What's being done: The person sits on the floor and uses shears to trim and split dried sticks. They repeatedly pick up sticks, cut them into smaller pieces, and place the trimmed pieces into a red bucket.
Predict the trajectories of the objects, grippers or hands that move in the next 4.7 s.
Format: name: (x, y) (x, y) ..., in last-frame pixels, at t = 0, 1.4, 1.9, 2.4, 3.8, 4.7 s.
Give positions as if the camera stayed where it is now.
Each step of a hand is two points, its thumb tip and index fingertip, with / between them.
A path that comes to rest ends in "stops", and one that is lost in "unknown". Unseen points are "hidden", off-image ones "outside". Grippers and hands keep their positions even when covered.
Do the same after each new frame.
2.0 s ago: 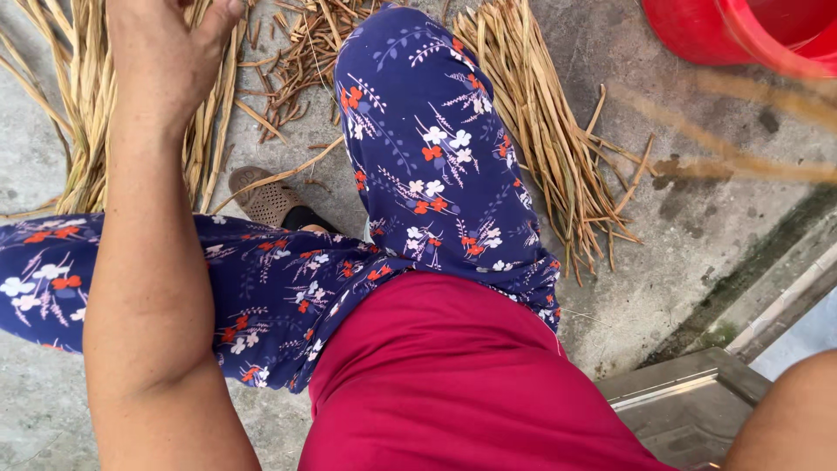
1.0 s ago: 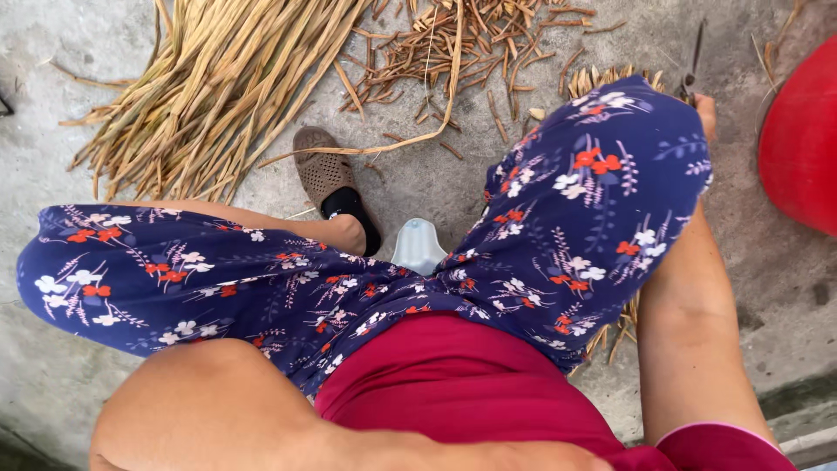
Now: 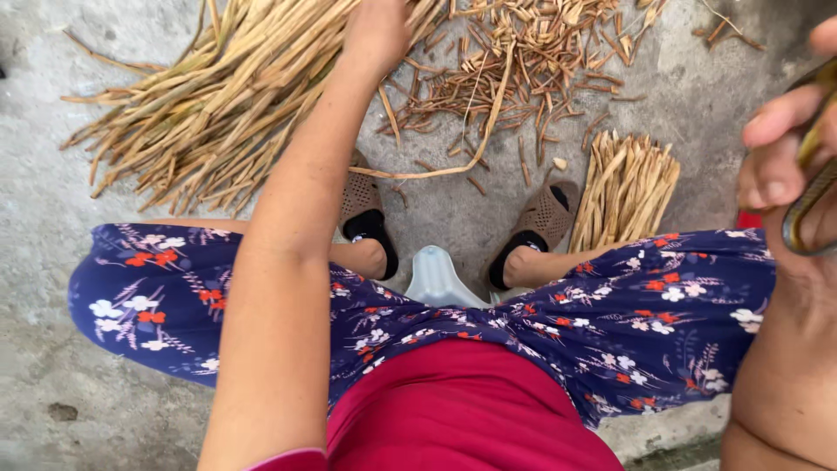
metal shears: (813, 164) (809, 46) (667, 71) outside (819, 87) (615, 88)
small bunch of dried stalks: (392, 26) outside (589, 101) (518, 97) stops
left hand: (401, 26)/(384, 14) outside (578, 177)/(601, 20) (553, 148)/(598, 64) (573, 83)/(577, 63) (571, 81)/(574, 58)
right hand: (833, 132)/(810, 107) (768, 16)/outside (575, 86)/outside (803, 101)/outside (707, 111)/(803, 21) (538, 162)/(638, 63)

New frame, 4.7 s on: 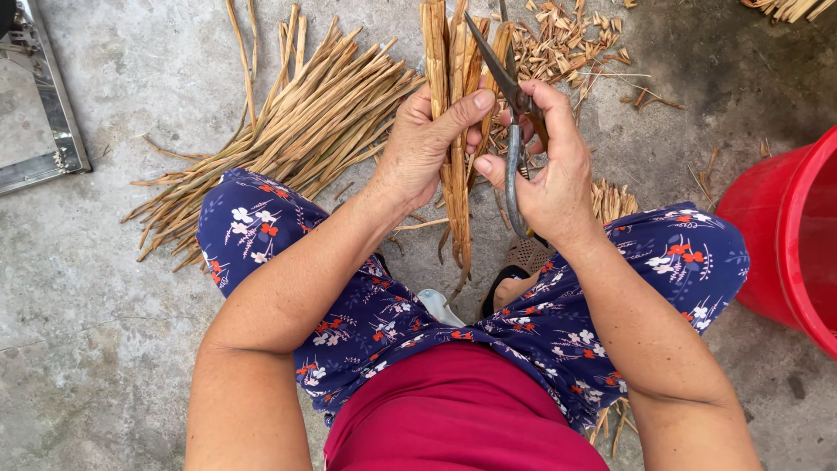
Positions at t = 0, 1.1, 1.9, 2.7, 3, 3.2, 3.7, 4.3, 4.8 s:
metal shears: (513, 102) (565, 98) (576, 89) (515, 111) (515, 112) (512, 112) (506, 115) (560, 109) (567, 86)
small bunch of dried stalks: (455, 118) (470, 126) (476, 136) (452, 124) (452, 127) (451, 127) (451, 127) (470, 140) (481, 140)
left hand: (482, 100)/(486, 90) (500, 116)/(509, 99) (502, 128)/(509, 114) (476, 100)/(481, 85) (474, 100)/(480, 86) (477, 101)/(481, 82) (474, 97)/(480, 85) (498, 121)/(494, 82) (499, 123)/(507, 83)
right hand: (475, 161)/(522, 85) (507, 124)/(550, 85) (518, 113)/(567, 66) (475, 153)/(513, 97) (474, 158)/(517, 95) (471, 159)/(515, 95) (465, 162)/(495, 107) (496, 136)/(536, 96) (510, 114)/(544, 72)

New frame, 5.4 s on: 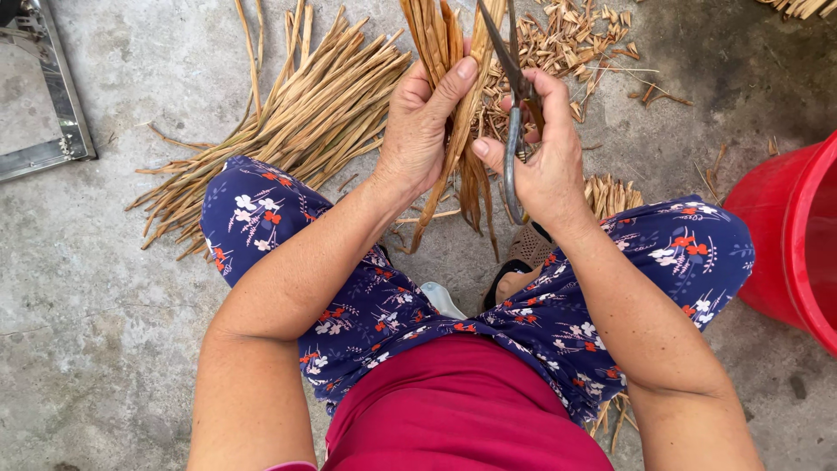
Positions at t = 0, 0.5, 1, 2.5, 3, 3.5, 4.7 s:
metal shears: (518, 92) (504, 91) (507, 92) (591, 64) (577, 64) (517, 90) (563, 86)
small bunch of dried stalks: (460, 111) (463, 105) (470, 107) (483, 129) (480, 120) (462, 109) (460, 114)
left hand: (463, 70)/(475, 48) (468, 66)/(476, 47) (476, 73)/(484, 58) (505, 105)/(517, 86) (512, 113)/(515, 96) (471, 65)/(477, 51) (490, 78)/(488, 75)
right hand: (470, 144)/(525, 75) (458, 138)/(503, 78) (471, 121)/(500, 81) (534, 98)/(568, 56) (519, 96)/(559, 53) (474, 136)/(517, 78) (504, 98)/(540, 69)

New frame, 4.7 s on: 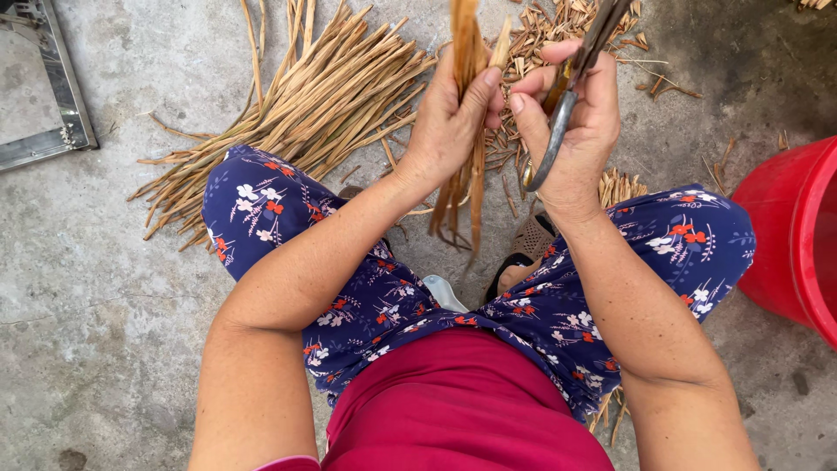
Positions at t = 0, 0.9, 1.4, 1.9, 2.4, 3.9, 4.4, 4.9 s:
metal shears: (573, 76) (606, 54) (611, 62) (522, 85) (515, 83) (587, 75) (615, 141) (631, 179)
small bunch of dried stalks: (466, 105) (457, 108) (483, 119) (462, 102) (460, 103) (504, 124) (665, 336) outside
left hand: (497, 68)/(494, 65) (489, 67)/(476, 59) (518, 112)/(518, 87) (482, 61)/(486, 54) (479, 59)/(485, 50) (539, 133)/(540, 58) unknown
right hand: (512, 88)/(549, 58) (540, 83)/(575, 46) (534, 82)/(588, 31) (473, 139)/(527, 67) (468, 130)/(520, 71) (539, 59)/(563, 41) unknown

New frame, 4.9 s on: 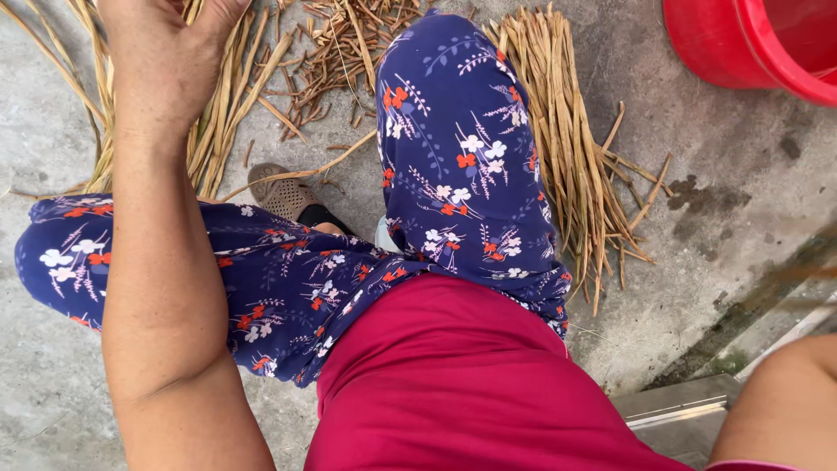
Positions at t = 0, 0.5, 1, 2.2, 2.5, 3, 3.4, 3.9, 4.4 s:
metal shears: (533, 13) (565, 36) (581, 26) (629, 1) outside outside outside outside outside
small bunch of dried stalks: (791, 277) (558, 136) hidden hidden hidden hidden hidden hidden hidden
bunch of dried tan stalks: hidden hidden hidden (205, 80) (201, 86) (136, 44) (248, 83) (283, 83) (357, 153)
long bent dried stalk: (366, 139) (366, 139) (366, 139) (366, 139) (366, 139) (366, 139) (366, 139) (366, 139) (376, 92)
right hand: (733, 66)/(767, 45) (558, 48)/(572, 27) (571, 47)/(582, 15) (636, 27)/outside outside outside outside outside outside

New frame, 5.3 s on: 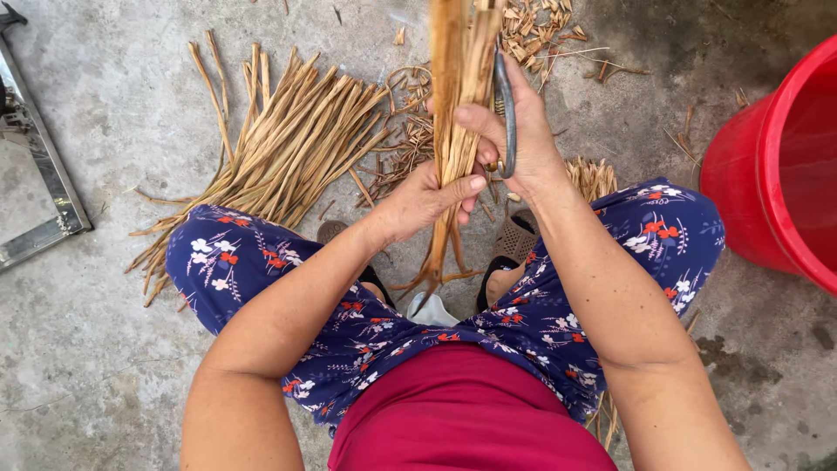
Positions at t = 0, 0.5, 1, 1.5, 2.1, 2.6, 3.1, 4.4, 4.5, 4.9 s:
metal shears: (504, 92) (515, 72) (578, 97) (550, 119) (559, 65) (606, 60) (479, 111) (535, 73) (516, 92) (458, 118)
bunch of dried tan stalks: (455, 144) (446, 133) (454, 167) (445, 164) (447, 154) (439, 161) (399, 129) (426, 141) (420, 141) (403, 134)
left hand: (481, 179)/(488, 175) (471, 166)/(480, 136) (467, 208)/(482, 190) (466, 178)/(477, 166) (468, 166)/(476, 151) (464, 163)/(475, 151) (407, 103)/(419, 87) (446, 138)/(458, 126) (434, 127)/(443, 112) (416, 107)/(423, 97)
right hand: (459, 114)/(468, 60) (468, 116)/(499, 50) (551, 146)/(549, 67) (506, 161)/(514, 74) (520, 98)/(560, 41) (566, 58)/(597, 15) (447, 165)/(478, 98) (478, 107)/(509, 59) (464, 121)/(494, 64) (424, 170)/(452, 108)

